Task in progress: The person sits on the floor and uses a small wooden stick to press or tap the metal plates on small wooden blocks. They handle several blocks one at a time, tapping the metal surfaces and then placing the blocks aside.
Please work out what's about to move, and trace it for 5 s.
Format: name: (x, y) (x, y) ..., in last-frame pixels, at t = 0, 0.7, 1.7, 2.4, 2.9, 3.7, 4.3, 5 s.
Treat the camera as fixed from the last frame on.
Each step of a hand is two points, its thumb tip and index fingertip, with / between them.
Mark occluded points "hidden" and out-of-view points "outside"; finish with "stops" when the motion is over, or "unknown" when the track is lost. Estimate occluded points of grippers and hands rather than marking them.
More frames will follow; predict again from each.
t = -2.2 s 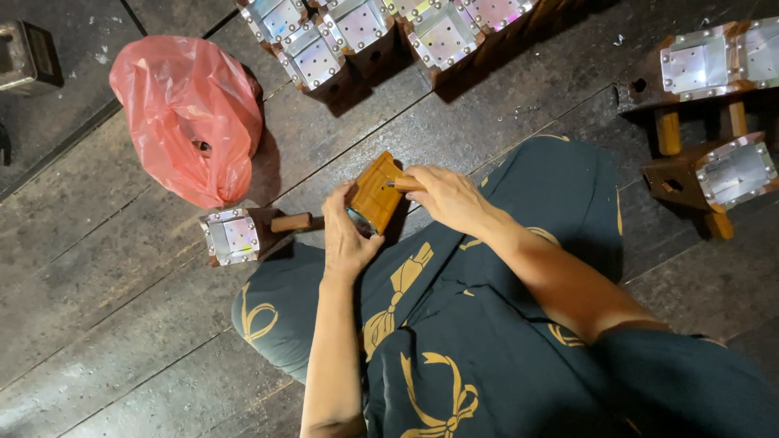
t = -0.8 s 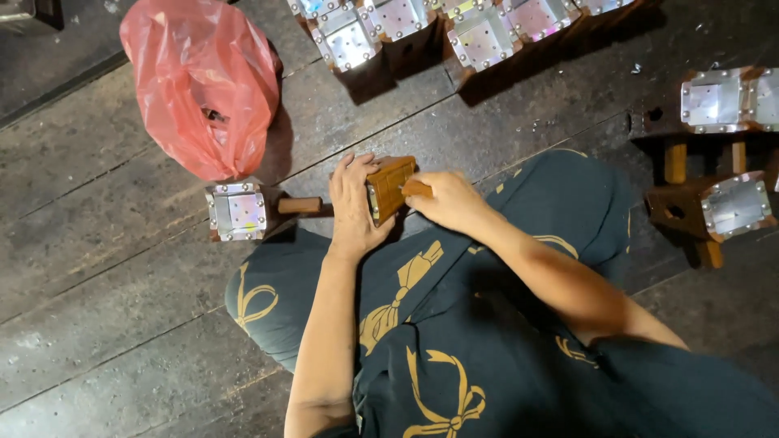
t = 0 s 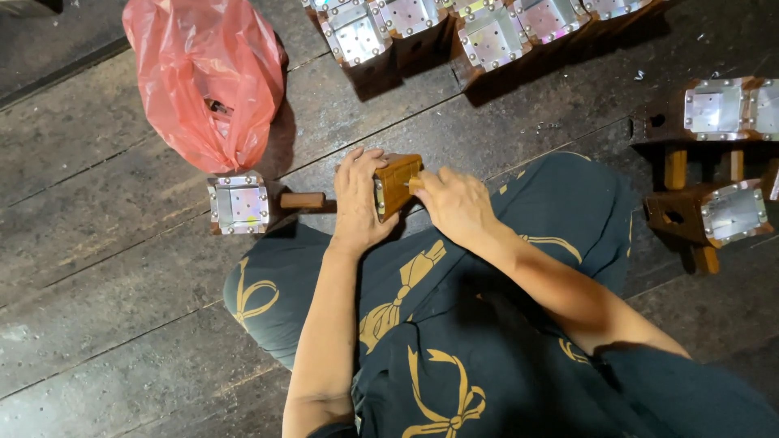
left hand: (397, 208)/(386, 162) (401, 214)/(399, 169) stops
right hand: (417, 191)/(421, 178) (424, 186)/(431, 212) (424, 198)/(437, 193) (420, 196)/(432, 194) (428, 196)/(429, 179) (423, 195)/(430, 196) (427, 188)/(430, 175) (427, 178)/(427, 203)

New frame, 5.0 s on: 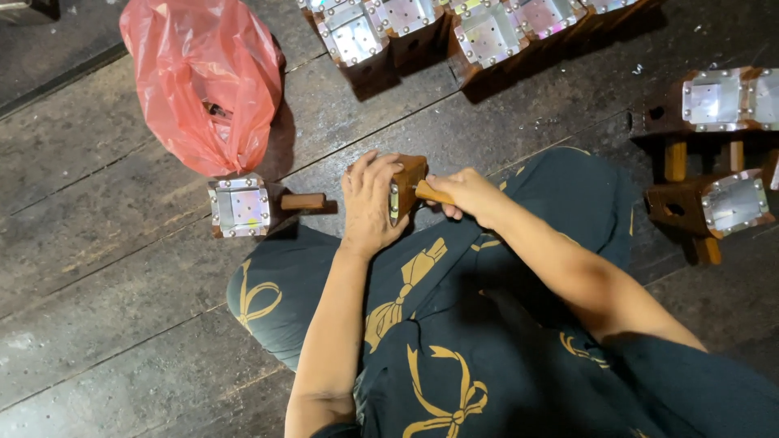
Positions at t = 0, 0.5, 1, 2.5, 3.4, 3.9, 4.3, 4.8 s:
small wooden stick: (436, 193) (432, 189) stops
right hand: (427, 177)/(428, 202) (427, 197)/(435, 181) (430, 201)/(434, 179) (428, 191)/(436, 172) (424, 183)/(427, 170) (424, 186)/(429, 170) (425, 191)/(432, 177) (427, 189)/(437, 184)

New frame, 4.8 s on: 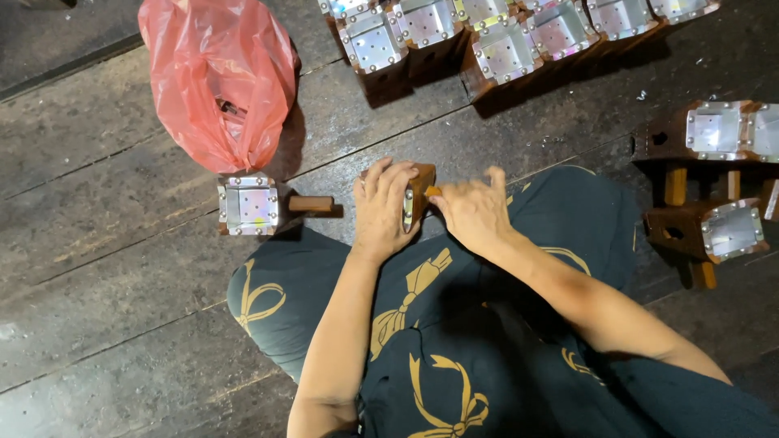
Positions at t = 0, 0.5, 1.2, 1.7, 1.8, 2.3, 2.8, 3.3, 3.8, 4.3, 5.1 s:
left hand: (419, 214)/(416, 170) (417, 213)/(408, 166) (415, 214)/(405, 165) (415, 213)/(404, 164) (415, 214)/(405, 166) (415, 213)/(402, 162) (413, 211)/(399, 161) (415, 213)/(405, 163) (414, 213)/(403, 161) (414, 211)/(397, 158) (414, 214)/(409, 163)
right hand: (435, 199)/(445, 195) (440, 198)/(444, 183) (438, 195)/(444, 185) (436, 195)/(439, 180) (433, 191)/(443, 196) (436, 195)/(441, 180) (434, 199)/(430, 181) (439, 180)/(445, 176) (437, 178)/(444, 199) (433, 186)/(437, 176) (437, 178)/(444, 206)

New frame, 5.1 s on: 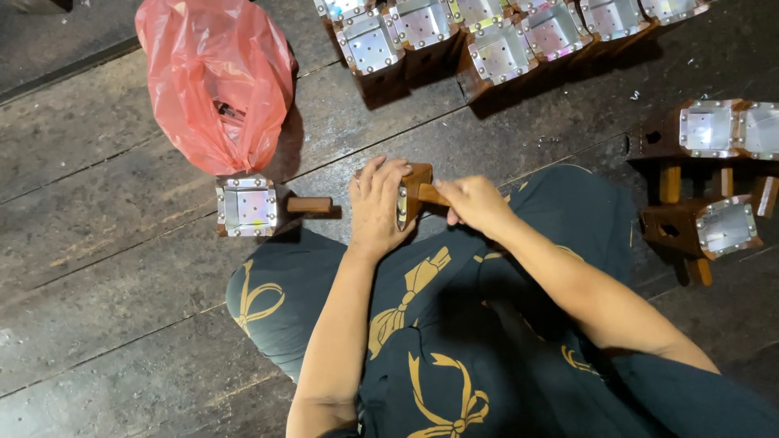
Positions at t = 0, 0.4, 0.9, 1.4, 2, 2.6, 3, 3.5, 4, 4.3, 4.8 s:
wooden block with metal plate: (413, 195) (408, 191) (406, 191) (409, 193) (442, 244) (437, 218) (440, 231) (436, 198) (435, 202) (442, 207) (433, 194)
small wooden stick: (437, 195) (433, 189) (433, 187) (433, 190) (460, 228) (455, 206) (455, 197) (456, 187) (457, 186) (470, 196) (453, 180)
left hand: (413, 217)/(407, 166) (413, 214)/(400, 164) (412, 213)/(395, 162) (414, 215)/(402, 164) (436, 269)/(436, 180) (442, 249)/(421, 173) (445, 263)/(428, 177) (448, 232)/(409, 160) (452, 235)/(412, 162) (454, 240)/(419, 164) (451, 226)/(409, 153)
right hand: (435, 181)/(443, 209) (431, 195)/(434, 181) (432, 197)/(433, 170) (431, 200)/(438, 181) (456, 217)/(407, 211) (461, 145)/(448, 168) (452, 181)/(441, 204) (457, 132)/(446, 150) (482, 128)/(465, 148) (458, 160)/(446, 150) (468, 122)/(462, 127)

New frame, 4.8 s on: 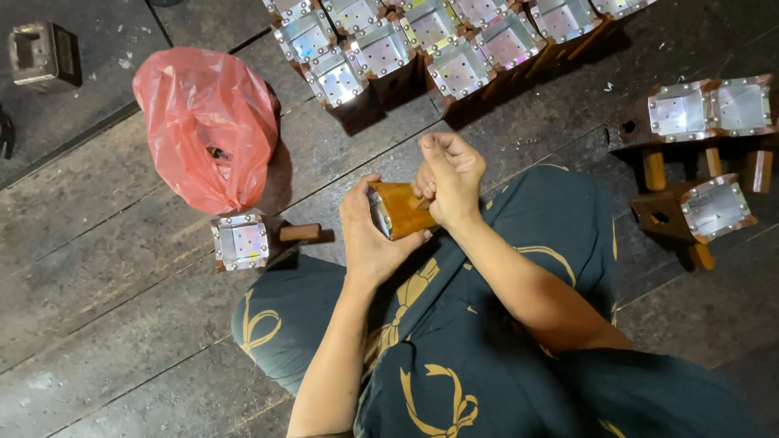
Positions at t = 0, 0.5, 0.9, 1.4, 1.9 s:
wooden block with metal plate: (403, 211) (406, 211) (395, 204) (574, 94) (700, 32)
left hand: (424, 238)/(376, 175) (428, 245)/(380, 177) (391, 214)/(379, 167) (417, 209)/(373, 170) (390, 222)/(377, 205)
right hand: (427, 139)/(424, 144) (422, 146)/(417, 147) (388, 214)/(391, 180) (615, 95)/(611, 75) (735, 24)/(757, 8)

